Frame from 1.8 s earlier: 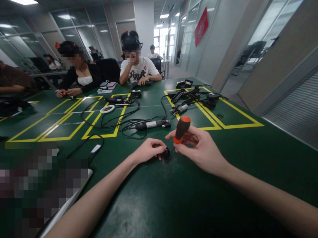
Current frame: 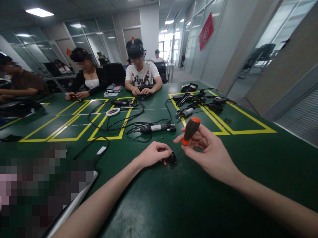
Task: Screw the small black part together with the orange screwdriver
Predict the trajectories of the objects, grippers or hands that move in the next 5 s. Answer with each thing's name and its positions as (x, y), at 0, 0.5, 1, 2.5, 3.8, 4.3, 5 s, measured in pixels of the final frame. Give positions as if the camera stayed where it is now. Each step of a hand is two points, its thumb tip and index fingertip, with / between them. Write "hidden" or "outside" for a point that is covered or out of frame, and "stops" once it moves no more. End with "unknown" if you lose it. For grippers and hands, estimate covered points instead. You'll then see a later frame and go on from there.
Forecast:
right hand: (180, 146)/(180, 134) (181, 146)/(179, 136) (180, 147)/(177, 137) (179, 146)/(175, 137) (179, 148)/(172, 141) (179, 148)/(173, 142) (178, 147)/(172, 137)

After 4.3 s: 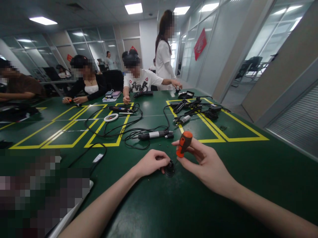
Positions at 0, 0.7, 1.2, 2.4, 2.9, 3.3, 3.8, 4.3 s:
right hand: (178, 156)/(171, 150) (176, 155)/(170, 145) (176, 154)/(170, 145) (178, 156)/(174, 146) (177, 155)/(170, 144) (178, 156)/(184, 121) (178, 157)/(180, 132) (184, 138)/(176, 135)

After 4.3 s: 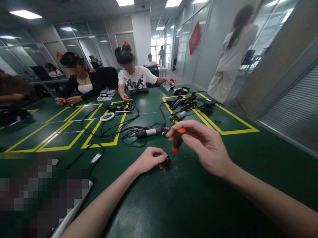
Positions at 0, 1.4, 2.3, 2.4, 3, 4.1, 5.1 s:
orange and black screwdriver: (178, 141) (184, 143) (185, 144) (183, 143) (182, 140) (181, 143) (183, 140)
left hand: (168, 158)/(168, 161) (169, 159)/(169, 161) (171, 154)/(168, 161) (171, 154)/(168, 161) (170, 152)/(167, 161) (170, 156)/(168, 161) (170, 157)/(169, 161)
right hand: (179, 134)/(172, 132) (184, 128)/(180, 146) (186, 129)/(186, 139) (185, 129)/(185, 138) (187, 126)/(183, 135) (184, 126)/(177, 144) (184, 125)/(181, 140)

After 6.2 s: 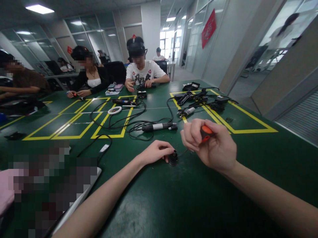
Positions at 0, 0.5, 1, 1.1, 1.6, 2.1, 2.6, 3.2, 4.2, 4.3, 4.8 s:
orange and black screwdriver: (201, 136) (197, 134) (198, 133) (197, 132) (197, 136) (199, 134) (195, 131) (198, 135) (198, 136) (195, 135) (192, 136)
right hand: (202, 118)/(201, 143) (197, 116)/(197, 141) (197, 116)/(196, 135) (198, 114)/(197, 136) (195, 115)/(195, 141) (198, 115)/(199, 143) (195, 114)/(193, 137) (209, 115)/(194, 141) (223, 116)/(194, 140) (213, 122)/(192, 139) (181, 132)/(187, 140)

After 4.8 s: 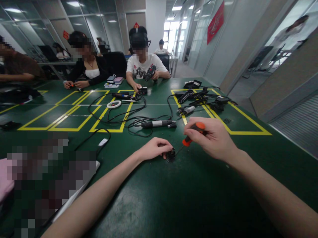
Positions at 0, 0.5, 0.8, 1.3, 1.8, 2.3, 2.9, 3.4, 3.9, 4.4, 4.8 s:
orange and black screwdriver: (191, 136) (191, 134) (189, 137) (188, 135) (187, 134) (184, 134) (186, 133) (185, 133) (187, 133) (193, 132) (198, 132)
right hand: (181, 131)/(186, 139) (182, 143)/(181, 131) (180, 144)/(184, 140) (184, 139)/(178, 134) (189, 134)/(173, 124) (183, 132)/(171, 121) (190, 127)/(174, 127) (187, 129)/(173, 126) (190, 128)/(179, 131) (198, 123)/(204, 132) (203, 120)/(205, 128)

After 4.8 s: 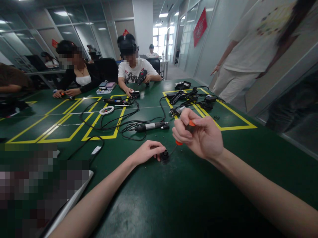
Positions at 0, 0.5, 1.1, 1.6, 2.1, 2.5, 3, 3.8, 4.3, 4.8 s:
orange and black screwdriver: (185, 132) (193, 137) (183, 134) (186, 133) (185, 131) (184, 133) (183, 135) (184, 135) (182, 133) (180, 134)
left hand: (168, 149)/(165, 155) (168, 149)/(166, 155) (169, 151)/(166, 154) (169, 152)/(167, 154) (169, 152)/(166, 155) (170, 153)/(167, 155) (170, 153)/(166, 155) (165, 150)/(167, 154) (161, 155)/(166, 156) (160, 155)/(168, 154)
right hand: (188, 120)/(190, 127) (191, 123)/(197, 139) (183, 121)/(185, 128) (188, 121)/(187, 128) (185, 118)/(189, 135) (184, 122)/(185, 135) (185, 124)/(185, 133) (181, 117)/(185, 144) (181, 115)/(180, 137) (181, 118)/(178, 136)

